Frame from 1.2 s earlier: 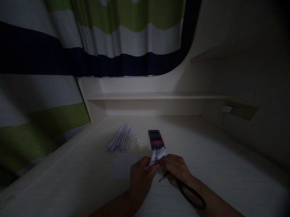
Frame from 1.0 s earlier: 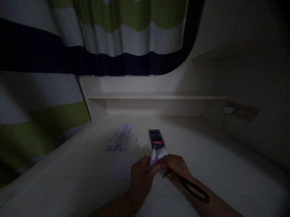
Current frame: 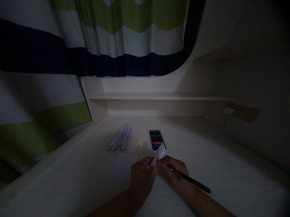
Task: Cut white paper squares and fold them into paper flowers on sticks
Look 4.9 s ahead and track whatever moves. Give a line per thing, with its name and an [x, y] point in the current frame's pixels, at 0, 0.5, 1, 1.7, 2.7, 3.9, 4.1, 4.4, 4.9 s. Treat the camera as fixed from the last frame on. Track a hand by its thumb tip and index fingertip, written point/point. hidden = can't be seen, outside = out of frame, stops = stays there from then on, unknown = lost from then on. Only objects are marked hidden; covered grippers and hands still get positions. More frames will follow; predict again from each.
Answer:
white paper pinwheel flower: [158, 156] [157, 156] [160, 157] [157, 158] [154, 154] [150, 152] [150, 153] [149, 152] [151, 154]
black-handled scissors: [184, 176] [185, 177] [174, 170] hidden [174, 167] [171, 161] [169, 164] [168, 169] [169, 171]
left hand: [154, 164]/[157, 165] [155, 164]/[157, 165] [154, 165]/[157, 159] [155, 165]/[158, 167] [153, 159]/[154, 162] [151, 155]/[152, 156] [151, 155]/[151, 156] [151, 155]/[152, 154] [152, 156]/[149, 161]
right hand: [159, 165]/[160, 169] [158, 163]/[160, 169] [162, 160]/[165, 173] unknown

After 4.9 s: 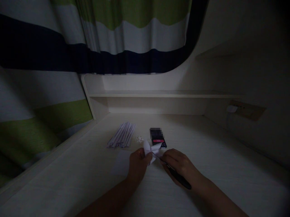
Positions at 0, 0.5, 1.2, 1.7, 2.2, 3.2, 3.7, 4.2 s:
black-handled scissors: [170, 168] [173, 167] [171, 165] [176, 173] [174, 164] [174, 168] [168, 166] [175, 171]
left hand: [152, 153]/[150, 158] [152, 155]/[150, 160] [151, 155]/[151, 157] [151, 157]/[151, 161] [150, 156]/[151, 159] [150, 158]/[148, 164] stops
right hand: [163, 164]/[157, 163] [161, 164]/[161, 172] [162, 156]/[160, 170] [164, 169]/[159, 166] [161, 160]/[160, 170] [162, 164]/[156, 164] [161, 156]/[158, 163] [163, 166]/[156, 163]

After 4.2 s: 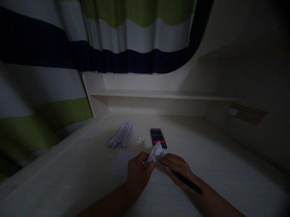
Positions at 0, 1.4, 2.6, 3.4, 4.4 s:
black-handled scissors: [176, 174] [176, 170] [175, 169] [172, 165] [168, 168]
right hand: [163, 168]/[156, 164] [162, 166]/[157, 167] [162, 165]/[157, 167] [163, 158]/[160, 168] [161, 157]/[158, 165]

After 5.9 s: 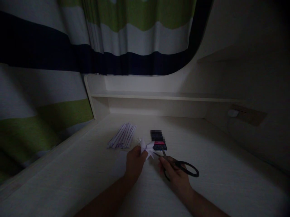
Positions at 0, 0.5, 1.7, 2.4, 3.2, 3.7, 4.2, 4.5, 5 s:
white paper pinwheel flower: [148, 149] [130, 138] [126, 137] [137, 142] [130, 139] [138, 143] [154, 155] stops
black-handled scissors: [172, 165] [155, 173] [154, 181] stops
small white pin fastener: hidden hidden hidden [153, 147] [142, 144] [155, 146] [158, 157] [157, 158] [156, 156]
left hand: [145, 152]/[143, 157] [129, 140]/[130, 141] [124, 141]/[126, 143] [135, 144]/[136, 146] [128, 141]/[130, 142] [137, 146]/[139, 146] [155, 160]/[156, 160] stops
right hand: [161, 158]/[160, 166] [161, 170]/[156, 166] [136, 144]/[137, 142] [155, 146]/[156, 147] [143, 143]/[143, 144] [158, 145]/[158, 145] [163, 161]/[161, 164] [163, 161]/[160, 165] [162, 160]/[158, 160]

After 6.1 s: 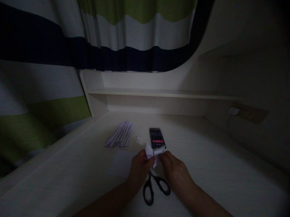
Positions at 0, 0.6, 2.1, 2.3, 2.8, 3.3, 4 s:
left hand: [155, 157]/[154, 156] [154, 158]/[151, 163] [153, 164]/[156, 162] [154, 161]/[154, 164] [154, 162]/[155, 163] [154, 165]/[157, 161] [153, 156]/[152, 157]
right hand: [164, 161]/[157, 159] [160, 160]/[160, 163] [158, 158]/[160, 165] [162, 162]/[156, 162] [157, 159]/[157, 166] [157, 159]/[162, 166] [160, 164]/[155, 158]

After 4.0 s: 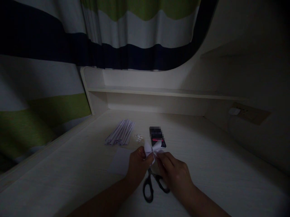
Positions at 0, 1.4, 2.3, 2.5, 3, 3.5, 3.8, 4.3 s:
left hand: [153, 154]/[152, 155] [155, 159]/[151, 163] [153, 151]/[153, 150] [154, 152]/[155, 152] [155, 152]/[148, 140] [152, 148]/[148, 143] [150, 146]/[146, 140] [154, 151]/[149, 143]
right hand: [160, 162]/[156, 156] [159, 159]/[157, 162] [160, 151]/[159, 150] [160, 153]/[159, 152] [162, 154]/[160, 153] [160, 153]/[160, 151] [162, 152]/[160, 146] [160, 152]/[157, 150]

